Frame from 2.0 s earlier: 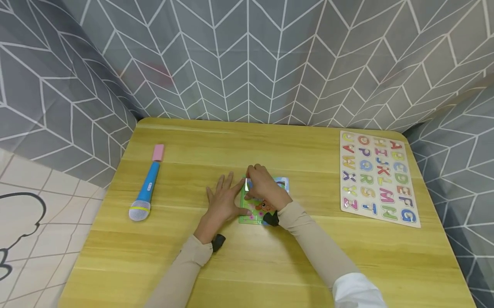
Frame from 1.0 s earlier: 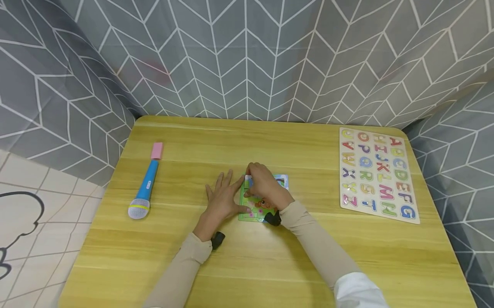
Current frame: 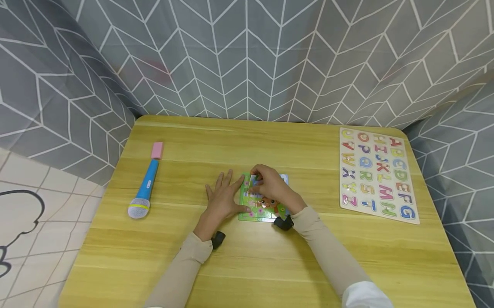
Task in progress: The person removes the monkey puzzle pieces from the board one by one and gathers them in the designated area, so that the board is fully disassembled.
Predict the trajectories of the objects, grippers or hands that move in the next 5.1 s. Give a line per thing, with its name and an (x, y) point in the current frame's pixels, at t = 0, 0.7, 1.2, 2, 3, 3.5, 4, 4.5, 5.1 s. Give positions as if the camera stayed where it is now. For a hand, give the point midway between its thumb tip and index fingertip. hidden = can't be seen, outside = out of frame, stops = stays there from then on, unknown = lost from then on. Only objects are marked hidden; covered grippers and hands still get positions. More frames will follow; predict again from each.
blue-green corner puzzle piece: (254, 180) (255, 180) (255, 179) (253, 181) (291, 179) (293, 180) (291, 182) (289, 184) hidden
right hand: (247, 184) (249, 184) (249, 182) (250, 180) (291, 174) (293, 175) (290, 176) (290, 178) (271, 180)

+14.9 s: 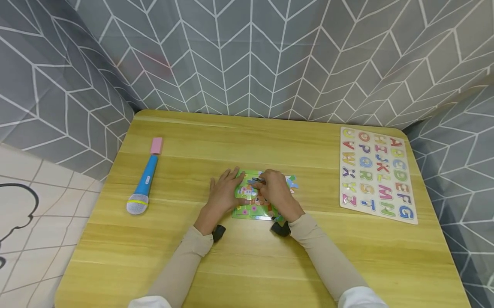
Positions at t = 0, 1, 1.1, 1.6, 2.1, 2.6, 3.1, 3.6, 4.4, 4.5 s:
blue puzzle piece with brown monkey and branch: (256, 181) (257, 182) (258, 183) (259, 183) (259, 183) (265, 178) (259, 181) (268, 171) (306, 180) (307, 182)
right hand: (254, 188) (259, 188) (259, 188) (259, 189) (257, 190) (264, 183) (258, 188) (268, 171) (309, 175) (310, 177)

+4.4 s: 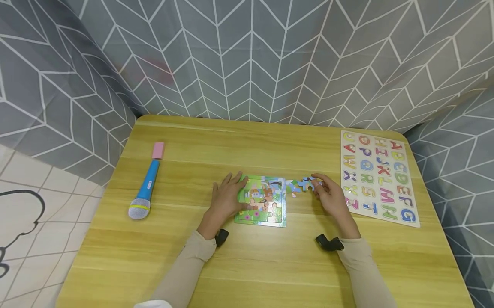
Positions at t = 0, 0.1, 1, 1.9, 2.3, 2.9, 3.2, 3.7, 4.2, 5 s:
right hand: (310, 179) (311, 180) (316, 182) (259, 199) (258, 199) (258, 196) (259, 195) (275, 184) (267, 195) (268, 197)

